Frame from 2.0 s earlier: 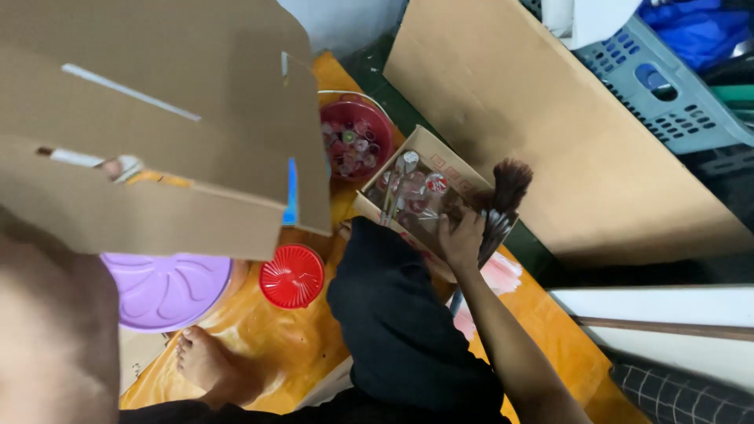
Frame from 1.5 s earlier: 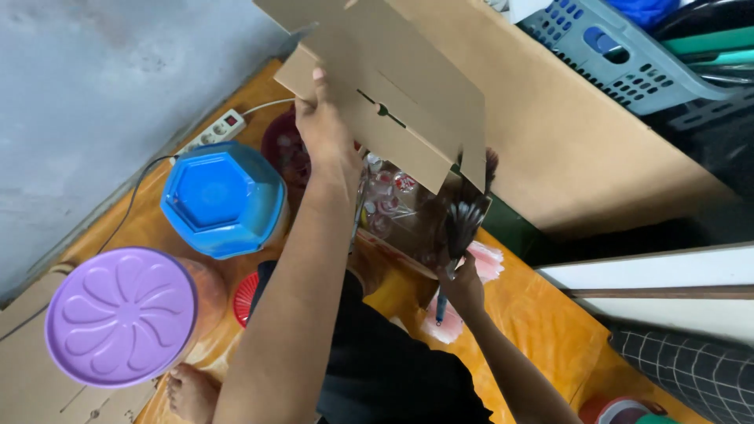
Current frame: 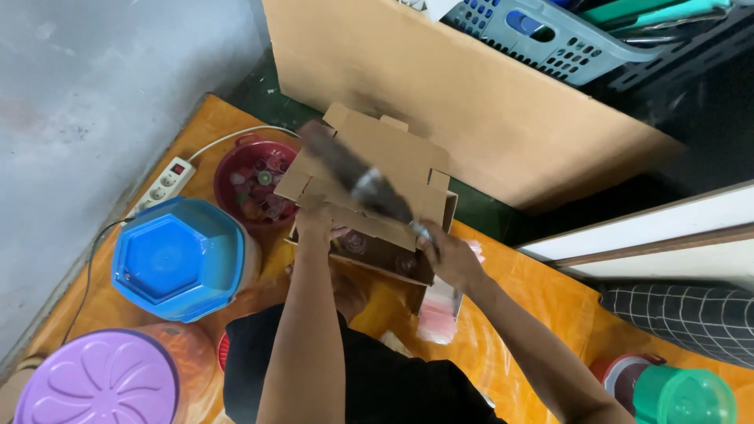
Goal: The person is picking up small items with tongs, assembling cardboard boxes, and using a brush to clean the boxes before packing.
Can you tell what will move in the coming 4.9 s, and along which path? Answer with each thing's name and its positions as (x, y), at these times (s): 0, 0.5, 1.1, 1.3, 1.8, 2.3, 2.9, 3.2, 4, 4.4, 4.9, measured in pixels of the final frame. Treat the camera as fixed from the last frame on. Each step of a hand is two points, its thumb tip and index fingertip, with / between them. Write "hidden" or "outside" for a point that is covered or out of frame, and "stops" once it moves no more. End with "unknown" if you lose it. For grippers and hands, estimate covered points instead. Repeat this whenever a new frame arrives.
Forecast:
brown cardboard mailer box: (368, 174) (368, 187) (378, 172) (396, 171) (467, 151) (378, 205) (396, 191) (401, 199) (403, 195) (400, 192) (377, 109)
dark feather duster: (368, 185) (384, 196) (527, 93) (539, 79) (557, 34) (391, 141) (371, 209) (383, 188) (384, 198) (384, 192) (466, 154)
left hand: (330, 210)/(322, 208) (333, 203)/(325, 198) (315, 166)/(312, 165) (327, 166)/(330, 163) (382, 184)/(375, 164) (345, 193)/(341, 196) (336, 206)/(340, 207) (336, 204)/(339, 206) (345, 202)/(316, 193) (346, 195)/(330, 181) (377, 160)/(380, 135)
right hand: (426, 241)/(427, 230) (447, 231)/(448, 220) (482, 190)/(487, 185) (496, 168)/(504, 156) (537, 117)/(552, 115) (446, 226)/(449, 218) (438, 255)/(433, 238) (445, 249)/(441, 229) (457, 251)/(453, 232) (451, 249)/(452, 231) (491, 230)/(495, 215)

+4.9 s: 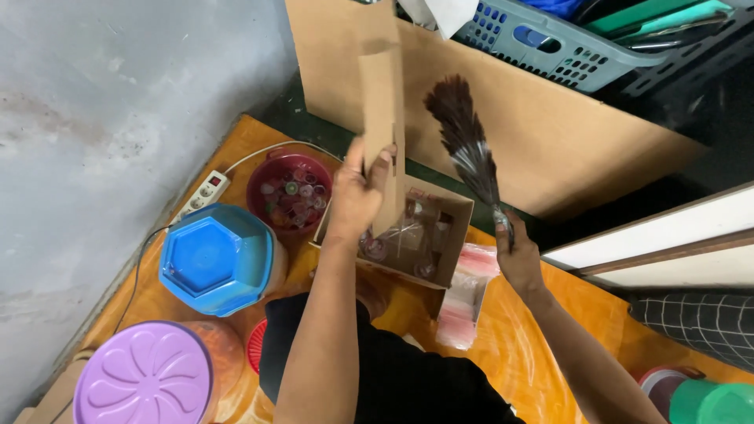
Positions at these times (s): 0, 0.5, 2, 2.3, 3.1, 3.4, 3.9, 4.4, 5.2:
brown cardboard mailer box: (383, 112) (397, 172) (380, 176) (393, 175) (341, 137) (252, 129) (45, 273) outside outside
dark feather duster: (474, 155) (514, 179) (410, 188) (376, 190) (446, 198) (432, 223) (424, 219) hidden hidden
left hand: (384, 157)/(386, 135) (389, 214)/(410, 208) (366, 206)/(361, 206) (364, 200)/(361, 201) (322, 163)/(298, 146) (200, 161)/(183, 147) outside outside outside
right hand: (500, 228)/(505, 214) (529, 241)/(532, 238) (445, 239)/(451, 233) (429, 247)/(431, 237) (453, 255)/(458, 260) (416, 278)/(432, 285) (425, 240)/(432, 250) (128, 132)/(159, 98) (87, 181)/(88, 178)

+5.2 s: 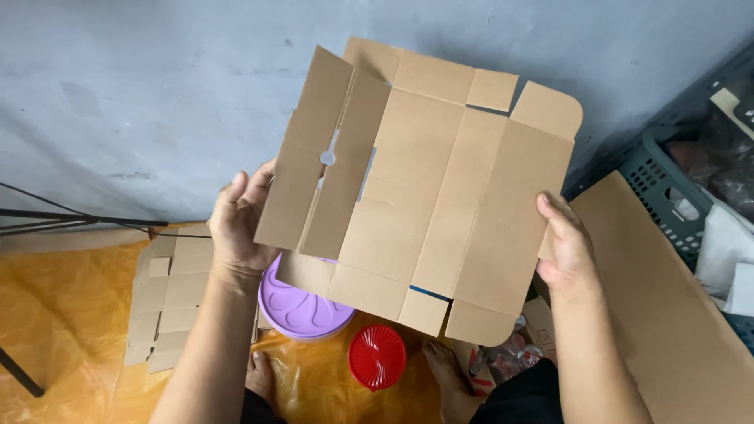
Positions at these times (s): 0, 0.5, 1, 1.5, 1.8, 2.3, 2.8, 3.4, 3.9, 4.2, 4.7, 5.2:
brown cardboard mailer box: (418, 194) (415, 185) (402, 166) (399, 249) (393, 248) (390, 260) (382, 263) (381, 264) (381, 267) (385, 273) (387, 276) (390, 281)
left hand: (241, 177)/(287, 156) (291, 192)/(279, 164) (296, 194)/(297, 183) (302, 208)/(300, 201) (273, 159)/(296, 194) (295, 177)/(310, 187) (310, 179)/(319, 193) (318, 195)/(320, 209) (319, 191)/(315, 191) (319, 189)/(324, 202) (313, 179)/(327, 191) (319, 186)/(333, 205)
right hand: (539, 194)/(537, 193) (523, 201)/(515, 201) (509, 198)/(490, 193) (527, 208)/(483, 205) (507, 211)/(481, 209) (491, 207)/(465, 204) (484, 200)/(462, 198) (466, 207)/(451, 213) (465, 209)/(461, 210) (466, 204)/(460, 201) (467, 192)/(465, 200) (480, 191)/(463, 191)

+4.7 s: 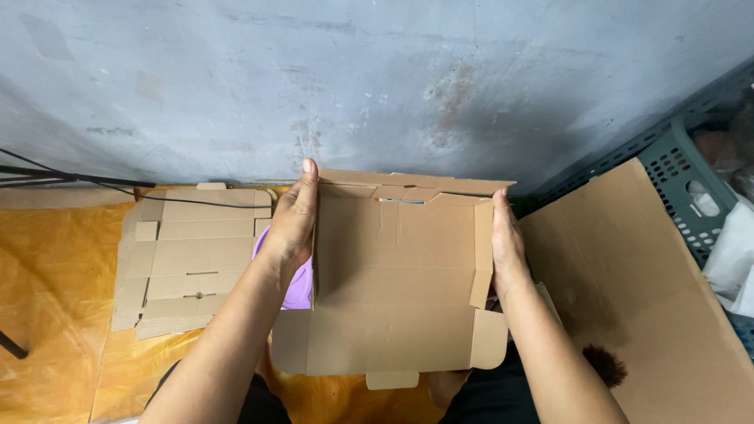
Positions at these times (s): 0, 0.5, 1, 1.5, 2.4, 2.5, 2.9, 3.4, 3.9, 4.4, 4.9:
brown cardboard mailer box: (395, 269) (397, 273) (398, 273) (393, 281) (385, 306) (386, 306) (379, 174) (399, 131) (406, 158) (399, 174) (401, 171)
left hand: (317, 155)/(331, 169) (323, 164)/(337, 184) (326, 182)/(333, 182) (332, 181)/(340, 184) (362, 237)/(362, 229) (361, 233)/(360, 230) (311, 177)/(311, 169) (375, 202)/(352, 193) (267, 150)/(291, 128) (293, 155)/(314, 153) (297, 163)/(311, 166)
right hand: (493, 182)/(485, 188) (507, 181)/(483, 177) (486, 198)/(470, 182) (466, 216)/(469, 198) (437, 228)/(436, 214) (438, 225)/(436, 210) (498, 199)/(502, 187) (437, 211)/(476, 183) (485, 213)/(496, 180) (503, 194)/(474, 178) (513, 187)/(482, 177)

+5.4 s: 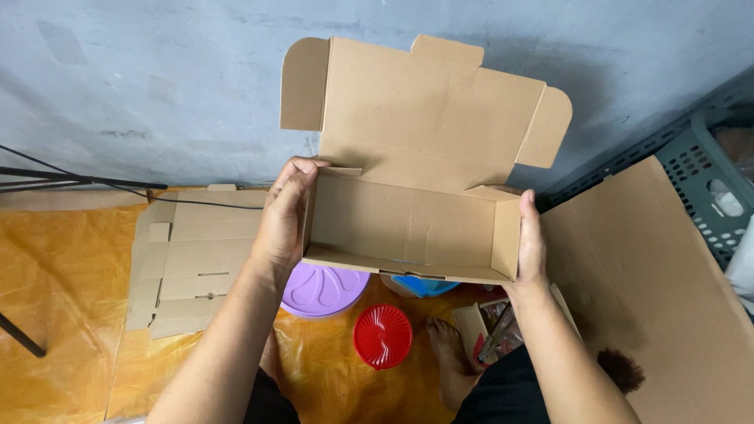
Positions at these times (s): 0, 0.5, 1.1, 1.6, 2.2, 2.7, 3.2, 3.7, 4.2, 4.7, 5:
brown cardboard mailer box: (418, 171) (415, 175) (410, 176) (407, 183) (409, 178) (412, 184) (413, 193) (407, 216) (405, 215) (397, 214) (404, 213)
left hand: (309, 166)/(318, 168) (311, 166)/(319, 158) (308, 166)/(312, 164) (310, 164)/(311, 163) (312, 157)/(312, 155) (292, 156)/(318, 163) (317, 169)/(322, 148) (309, 172)/(321, 163) (315, 174)/(321, 163) (310, 177)/(317, 161) (317, 172)/(326, 156)
right hand: (531, 182)/(493, 181) (524, 181)/(503, 179) (515, 195)/(519, 185) (518, 192)/(513, 189) (502, 195)/(499, 183) (502, 198)/(500, 183) (494, 202)/(496, 181) (505, 191)/(495, 185) (496, 196)/(493, 187) (481, 199)/(480, 177) (484, 198)/(484, 176)

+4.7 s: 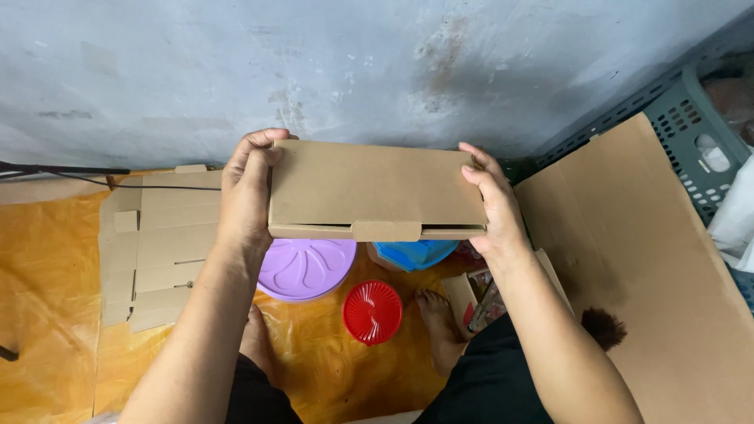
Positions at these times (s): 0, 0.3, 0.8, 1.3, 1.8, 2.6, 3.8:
brown cardboard mailer box: (377, 191) (385, 189) (387, 189) (409, 199) (429, 201) stops
left hand: (277, 154)/(283, 136) (284, 148)/(293, 129) (293, 142)/(304, 135) (326, 149)/(347, 160) (358, 145)/(381, 168) (352, 145)/(364, 164) (395, 188)/(373, 174)
right hand: (468, 169)/(466, 144) (471, 167)/(470, 143) (488, 160)/(469, 158) (495, 161)/(477, 170) (507, 166)/(486, 180) (528, 170)/(495, 188) (526, 171)/(497, 190)

